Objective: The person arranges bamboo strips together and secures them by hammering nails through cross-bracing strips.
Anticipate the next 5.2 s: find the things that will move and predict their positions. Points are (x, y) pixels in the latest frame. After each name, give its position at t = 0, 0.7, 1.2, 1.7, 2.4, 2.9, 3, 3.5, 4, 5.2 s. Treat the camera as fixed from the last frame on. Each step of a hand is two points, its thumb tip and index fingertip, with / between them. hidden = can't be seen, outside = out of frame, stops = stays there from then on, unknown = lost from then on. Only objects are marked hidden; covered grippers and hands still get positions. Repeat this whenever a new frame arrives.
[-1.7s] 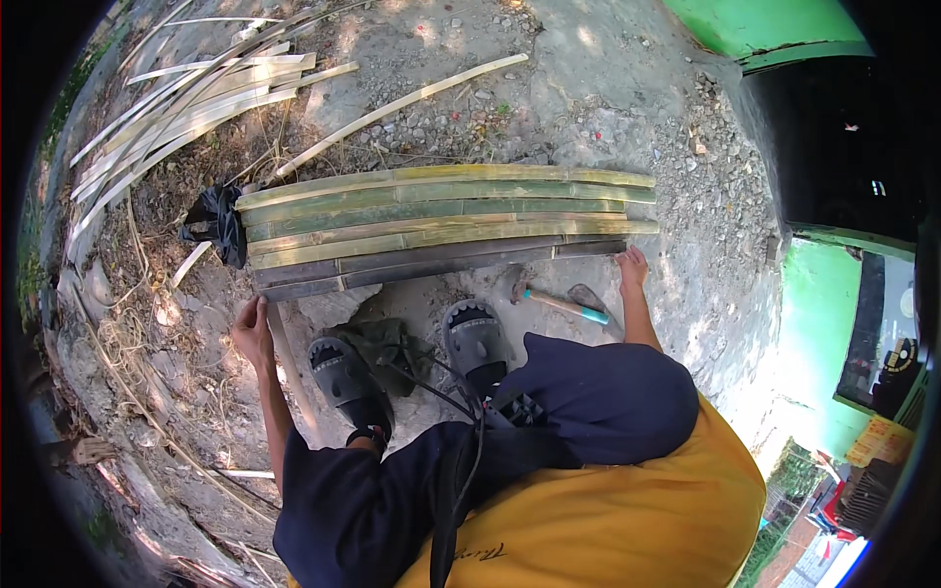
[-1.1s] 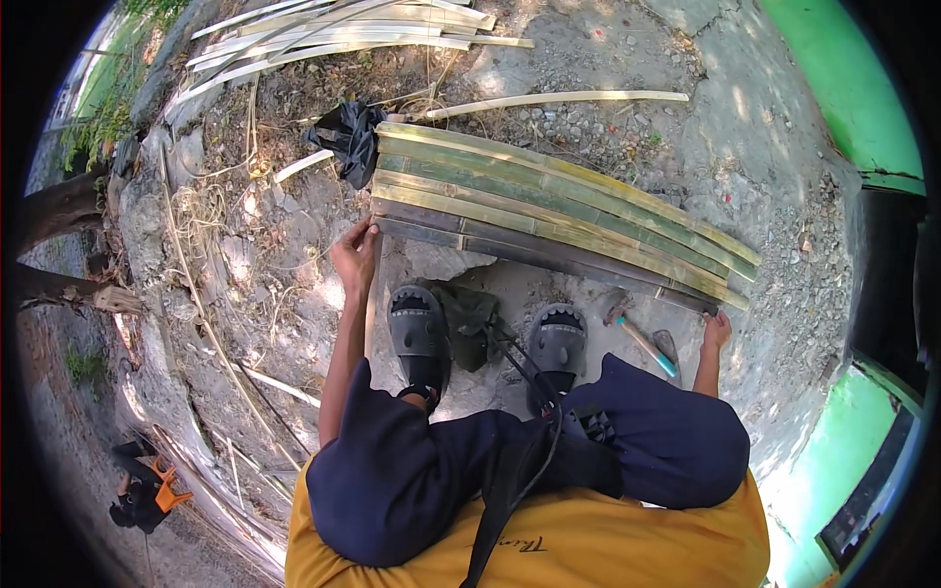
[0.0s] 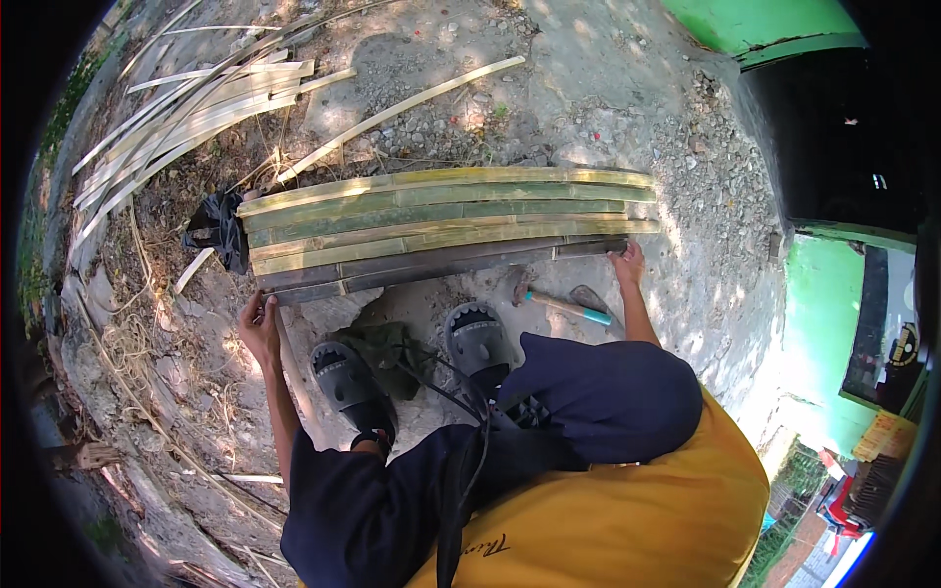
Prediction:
dark bamboo strip: (443, 268) (441, 273) (425, 283) (429, 275) (428, 275) (425, 272) (410, 281) (386, 285) stops
left hand: (271, 294)/(257, 283) (268, 294)/(252, 282) (267, 296)/(254, 288) (275, 302)/(257, 289) (274, 300)/(258, 288) (275, 298)/(257, 285) (275, 298)/(255, 284) (286, 334)/(267, 327) (288, 366)/(274, 360) (284, 351)/(275, 344)
right hand: (607, 247)/(629, 234) (613, 244)/(625, 238) (596, 241)/(616, 226) (542, 268)/(539, 253) (539, 266)/(536, 251) (535, 251)/(526, 234) (515, 237)/(502, 224) (222, 224)/(220, 226) (228, 205)/(229, 205) (220, 208)/(223, 200)

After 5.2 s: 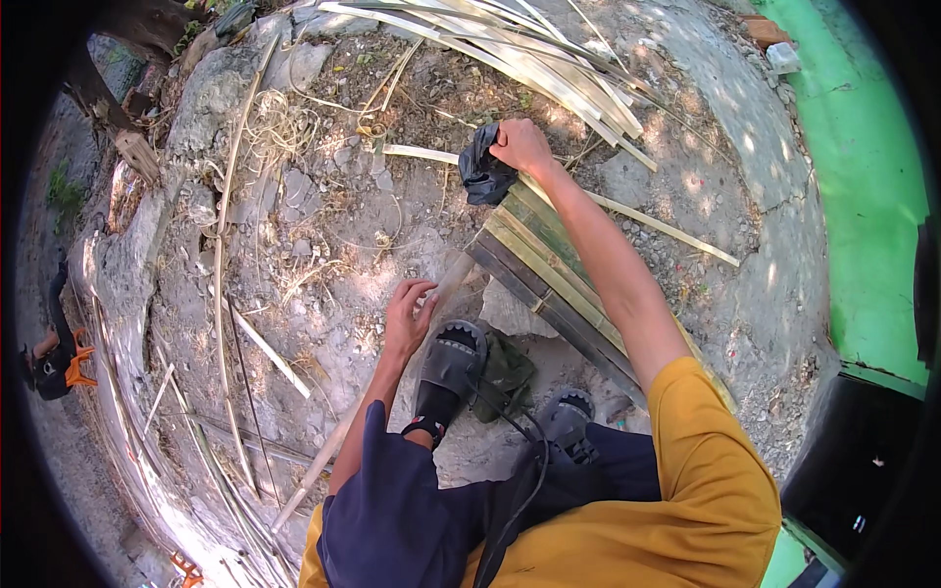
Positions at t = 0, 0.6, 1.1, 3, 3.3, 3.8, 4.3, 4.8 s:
dark bamboo strip: (572, 337) (572, 337) (572, 337) (592, 354) (584, 339) (589, 333) (584, 344) (593, 348)
small metal nail: hidden hidden hidden (503, 255) (508, 258) (516, 263) (524, 268) (495, 246)
left hand: (436, 294)/(435, 282) (439, 290)/(438, 280) (425, 299)/(423, 288) (486, 275)/(477, 251) (487, 269)/(473, 237) stops
right hand: (498, 144)/(504, 141) (509, 145)/(504, 142) (513, 146)/(517, 143) (504, 260)/(502, 255) (528, 262)/(525, 263) (519, 295)/(528, 270) (531, 265)/(533, 258) (498, 244)/(503, 239)

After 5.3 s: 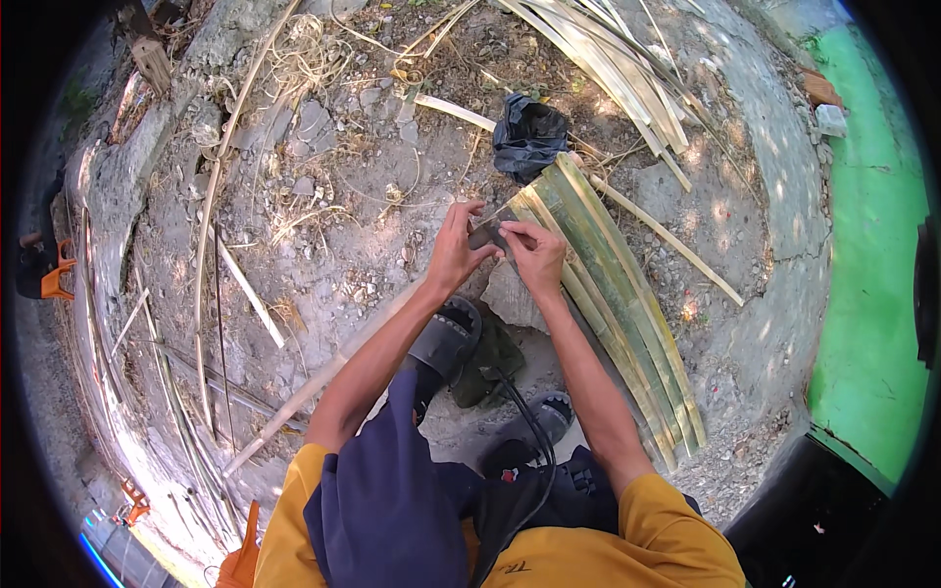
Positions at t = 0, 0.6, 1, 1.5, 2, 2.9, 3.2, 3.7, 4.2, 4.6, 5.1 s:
hammer with teal and wood handle: hidden hidden hidden hidden hidden (601, 451) (601, 451) (594, 450) (596, 327) (516, 277) (514, 279)
small metal nail: (498, 228) (498, 229) (495, 231) (496, 230) (496, 231) (496, 231) (479, 223) (477, 223) (491, 235) stops
left hand: (503, 249)/(485, 202) (501, 249)/(485, 205) (497, 248)/(486, 208) (493, 235)/(490, 217) (494, 229)/(495, 221) (495, 225)/(492, 220) (485, 218)/(481, 215) (479, 217)/(474, 215) (491, 228)/(489, 224) stops
right hand: (507, 227)/(507, 221) (505, 228)/(509, 223) (504, 231)/(505, 226) (502, 231)/(504, 227) (503, 233)/(504, 226) (577, 271)/(586, 254) (672, 408)/(677, 399) (588, 453)/(599, 449) (593, 352)/(595, 338) (519, 299)/(525, 287) (517, 298)/(523, 287)

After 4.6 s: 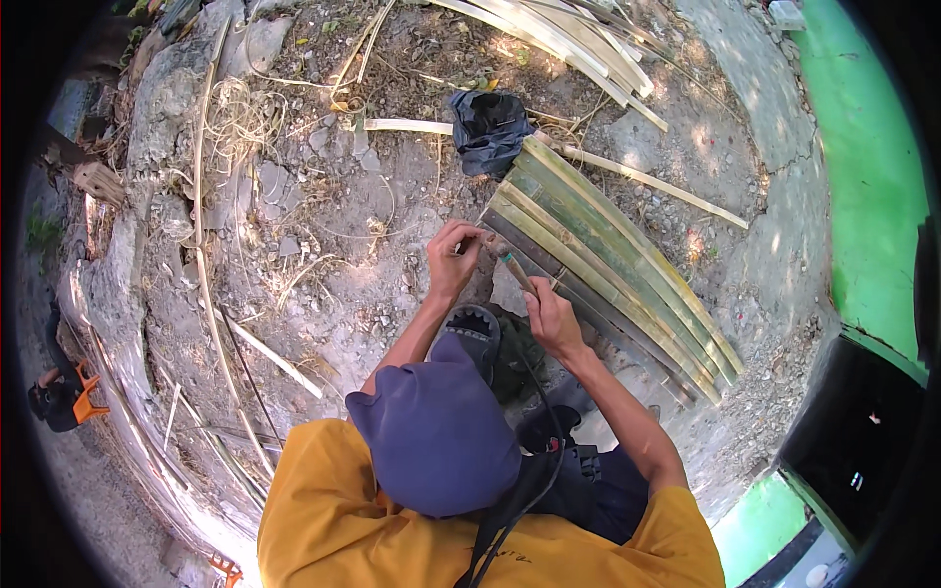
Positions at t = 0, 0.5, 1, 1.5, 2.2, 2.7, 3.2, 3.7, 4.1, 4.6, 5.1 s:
hammer with teal and wood handle: (518, 273) (517, 276) (533, 274) (541, 261) (521, 236) (537, 219) (536, 224) (538, 225) (553, 231) (529, 246) (526, 268)
right hand: (526, 293)/(529, 279) (524, 291)/(528, 279) (529, 292)/(537, 282) (534, 284)/(546, 272) (521, 261)/(532, 251) (534, 242)/(544, 232) (534, 251)/(545, 246) (533, 256)/(544, 247) (543, 251)/(554, 245) (540, 263)/(545, 255) (542, 281)/(544, 271)

